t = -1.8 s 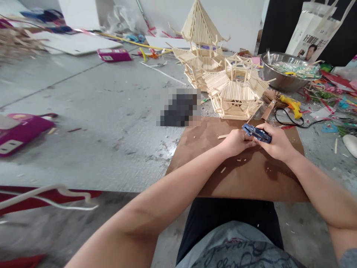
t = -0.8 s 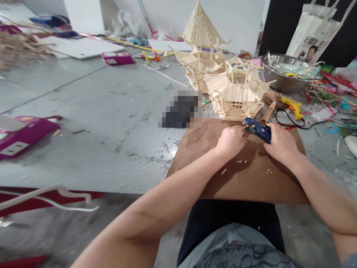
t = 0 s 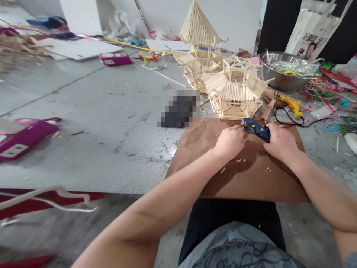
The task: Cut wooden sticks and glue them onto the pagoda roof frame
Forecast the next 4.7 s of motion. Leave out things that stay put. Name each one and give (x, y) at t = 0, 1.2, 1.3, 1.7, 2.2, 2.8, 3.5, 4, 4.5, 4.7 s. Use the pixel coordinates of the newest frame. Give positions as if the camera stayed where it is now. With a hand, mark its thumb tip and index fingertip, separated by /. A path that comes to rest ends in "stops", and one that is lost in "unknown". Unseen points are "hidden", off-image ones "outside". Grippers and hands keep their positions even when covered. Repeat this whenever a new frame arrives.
blue pipe cutter: (258, 130) (263, 125) (261, 126) (261, 128) (259, 128) (262, 131) (263, 135) (262, 138) (263, 132) (262, 132)
bunch of short wooden sticks: (245, 128) (248, 126) (247, 128) (248, 127) (247, 127) (257, 133) (257, 137) (256, 144) (257, 135) (257, 135)
left hand: (246, 133)/(244, 137) (249, 130)/(250, 132) (250, 130)/(249, 132) (255, 128)/(249, 136) (253, 129)/(250, 131) (258, 135)/(257, 139) (259, 136)/(254, 145) (257, 142)/(251, 152) (259, 137)/(250, 139) (259, 134)/(250, 139)
right hand: (267, 140)/(266, 130) (267, 137)/(267, 129) (266, 138)/(266, 130) (264, 139)/(262, 129) (262, 139)/(260, 127) (263, 140)/(259, 124) (262, 142)/(258, 124) (263, 144)/(257, 126) (259, 142)/(261, 121) (258, 142)/(261, 121)

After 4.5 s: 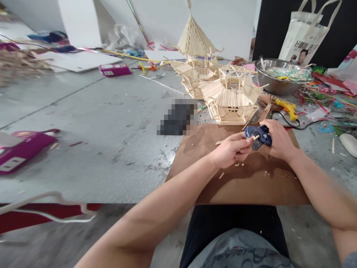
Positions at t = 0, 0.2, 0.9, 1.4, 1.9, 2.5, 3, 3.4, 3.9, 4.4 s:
blue pipe cutter: (260, 136) (259, 136) (259, 135) (259, 135) (259, 135) (258, 135) (259, 136) (258, 135) (263, 125) (259, 134)
bunch of short wooden sticks: (254, 139) (253, 140) (252, 138) (252, 137) (252, 137) (251, 137) (250, 137) (247, 137) (243, 126) (236, 127)
left hand: (255, 141)/(247, 143) (255, 138)/(247, 143) (255, 135)/(249, 140) (254, 135)/(248, 140) (253, 136)/(247, 141) (253, 135)/(245, 140) (253, 137)/(245, 141) (254, 136)/(245, 140) (244, 124)/(243, 132) (236, 130)/(234, 137)
right hand: (256, 145)/(257, 126) (255, 146)/(257, 126) (258, 143)/(258, 127) (257, 143)/(259, 128) (257, 142)/(258, 128) (255, 143)/(260, 130) (258, 143)/(261, 134) (261, 143)/(263, 138) (266, 134)/(268, 126) (255, 141)/(264, 127)

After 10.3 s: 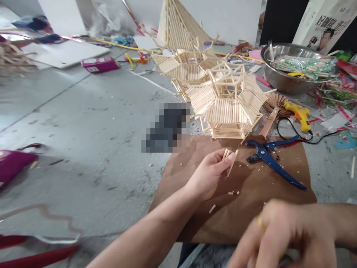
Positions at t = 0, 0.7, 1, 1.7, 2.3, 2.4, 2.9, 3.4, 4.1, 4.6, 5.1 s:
bunch of short wooden sticks: (230, 159) (246, 160) (249, 161) (250, 164) (246, 165) (247, 165) (248, 166) (249, 169) (248, 160) (246, 158) (241, 152)
left hand: (239, 154)/(227, 167) (254, 155)/(253, 163) (260, 156)/(260, 162) (262, 159)/(263, 166) (258, 165)/(262, 167) (259, 165)/(262, 168) (259, 167)/(262, 168) (261, 177)/(261, 173) (257, 162)/(253, 160) (253, 159)/(250, 158) (248, 153)/(246, 154)
right hand: outside (246, 155)/(248, 154) (247, 148)/(249, 150) (239, 180)/(245, 149) (243, 173)/(243, 148) (243, 173)/(244, 148) (243, 173)/(244, 149) (247, 173)/(243, 153) (247, 172)/(252, 142) (250, 170)/(255, 139) (281, 164)/(284, 165)

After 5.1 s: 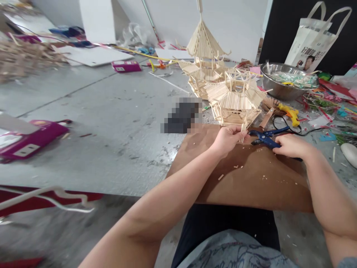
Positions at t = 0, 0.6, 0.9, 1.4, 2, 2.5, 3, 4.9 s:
blue pipe cutter: (268, 140) (288, 111) (288, 111) (285, 113) (263, 125) (256, 131) (256, 131) (260, 131)
bunch of short wooden sticks: (244, 132) (246, 136) (245, 134) (250, 138) (244, 126) (242, 128) (242, 129) (234, 126)
left hand: (249, 133)/(248, 135) (254, 136)/(251, 136) (251, 135)/(250, 134) (256, 140)/(255, 141) (241, 129)/(245, 129) (240, 131)/(243, 133) (241, 131)/(243, 134) (234, 129)/(233, 136)
right hand: (275, 149)/(278, 150) (287, 128)/(283, 123) (284, 130)/(279, 125) (275, 133)/(269, 122) (269, 140)/(268, 123) (264, 145)/(261, 131) (263, 145)/(261, 132) (261, 142)/(266, 128)

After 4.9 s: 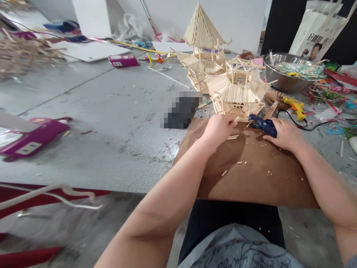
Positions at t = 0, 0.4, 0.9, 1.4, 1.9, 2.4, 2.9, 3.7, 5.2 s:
blue pipe cutter: (264, 125) (265, 129) (266, 128) (272, 122) (275, 118) (277, 117) (260, 129) stops
bunch of short wooden sticks: (237, 121) (235, 134) (237, 134) (252, 137) (255, 140) (256, 141) (252, 134) (252, 134) (248, 127)
left hand: (237, 123)/(236, 131) (228, 134)/(229, 137) (230, 137)/(232, 140) (257, 138)/(252, 142) (259, 142)/(260, 143) (264, 145)/(261, 146) (259, 131)/(255, 132) (258, 132)/(256, 133) (246, 129)/(247, 132)
right hand: (264, 136)/(270, 122) (266, 139)/(267, 124) (267, 137)/(267, 124) (263, 134)/(264, 129) (262, 135)/(264, 132) (261, 133)/(264, 130) (252, 145)/(259, 124) (254, 144)/(260, 124) (267, 138)/(269, 129)

